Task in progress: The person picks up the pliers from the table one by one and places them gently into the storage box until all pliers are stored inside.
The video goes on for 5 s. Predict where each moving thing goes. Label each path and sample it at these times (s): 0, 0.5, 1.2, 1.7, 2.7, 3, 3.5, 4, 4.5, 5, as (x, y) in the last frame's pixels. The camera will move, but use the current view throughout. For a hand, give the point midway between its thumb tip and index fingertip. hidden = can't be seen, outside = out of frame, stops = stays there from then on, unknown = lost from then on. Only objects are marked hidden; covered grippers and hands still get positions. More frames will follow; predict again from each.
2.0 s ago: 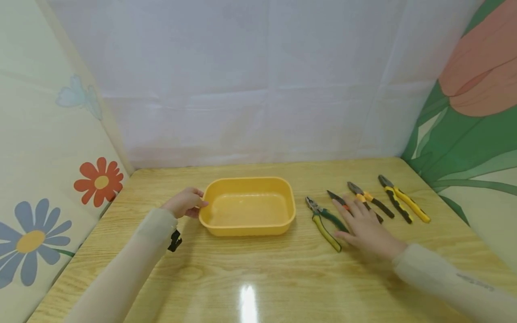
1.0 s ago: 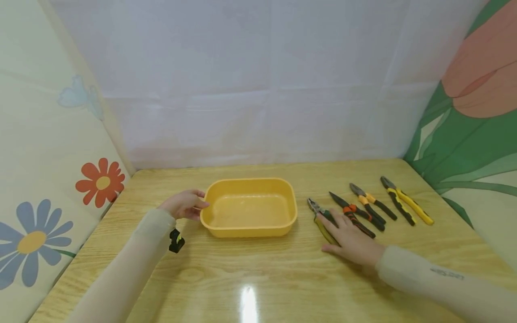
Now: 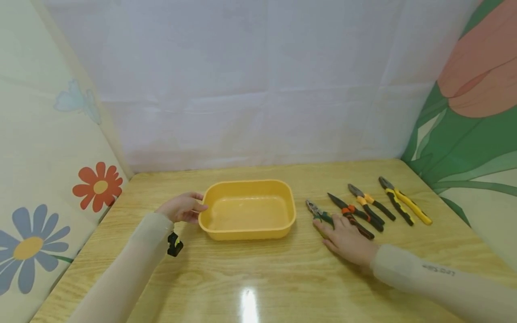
green and yellow combination pliers: (323, 216) (324, 218) (325, 213) (325, 203) (305, 203) (301, 201) (295, 199) (283, 196) (271, 195) (264, 194)
right hand: (323, 232) (326, 230) (328, 227) (329, 218) (308, 219) (302, 216) (297, 213) (285, 210) (273, 208) (266, 209)

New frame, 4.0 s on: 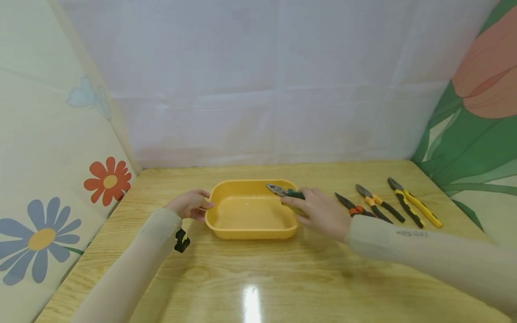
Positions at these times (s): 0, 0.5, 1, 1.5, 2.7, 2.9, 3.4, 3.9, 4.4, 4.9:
green and yellow combination pliers: (290, 195) (278, 194) (271, 193) (263, 195) (243, 205) (243, 207) (241, 209) (245, 212) stops
right hand: (292, 210) (280, 207) (272, 208) (264, 211) (244, 217) (244, 219) (245, 222) (243, 218) (251, 224) (256, 218)

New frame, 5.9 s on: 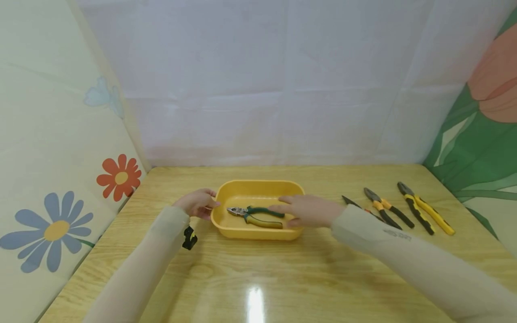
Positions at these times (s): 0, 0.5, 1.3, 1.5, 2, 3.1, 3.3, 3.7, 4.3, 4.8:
right hand: (282, 219) (288, 220) (305, 219) (309, 219) (317, 217) (337, 216) (341, 216) (347, 216) (354, 220) (361, 226)

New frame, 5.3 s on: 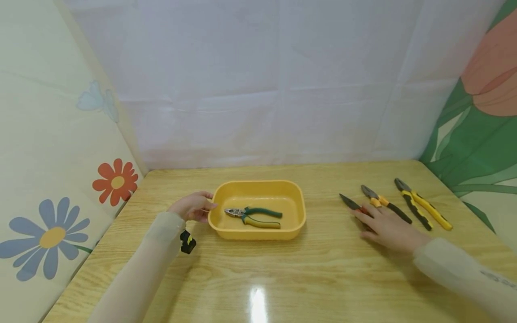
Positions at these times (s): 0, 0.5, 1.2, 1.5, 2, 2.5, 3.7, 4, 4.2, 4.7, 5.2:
red and black needle-nose pliers: (357, 208) (361, 210) (360, 210) (358, 209) (356, 200) (353, 199) (328, 199) (326, 197) (321, 197) (308, 195) (300, 196)
right hand: (362, 225) (364, 226) (365, 222) (364, 219) (362, 213) (360, 211) (340, 211) (336, 210) (333, 208) (324, 208) (318, 207)

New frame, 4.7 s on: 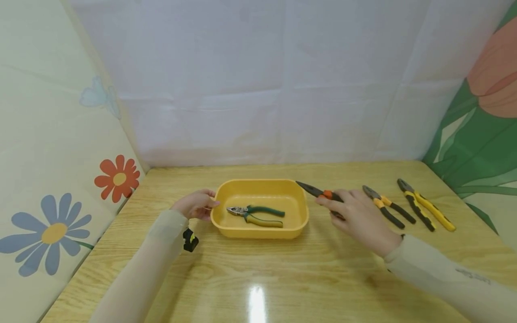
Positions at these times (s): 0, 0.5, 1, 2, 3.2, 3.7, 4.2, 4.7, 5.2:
red and black needle-nose pliers: (326, 195) (320, 195) (315, 194) (293, 196) (270, 207) (265, 206) (255, 206) (252, 197) (252, 197)
right hand: (328, 207) (322, 206) (317, 206) (296, 208) (281, 217) (272, 217) (262, 216) (256, 206) (253, 206)

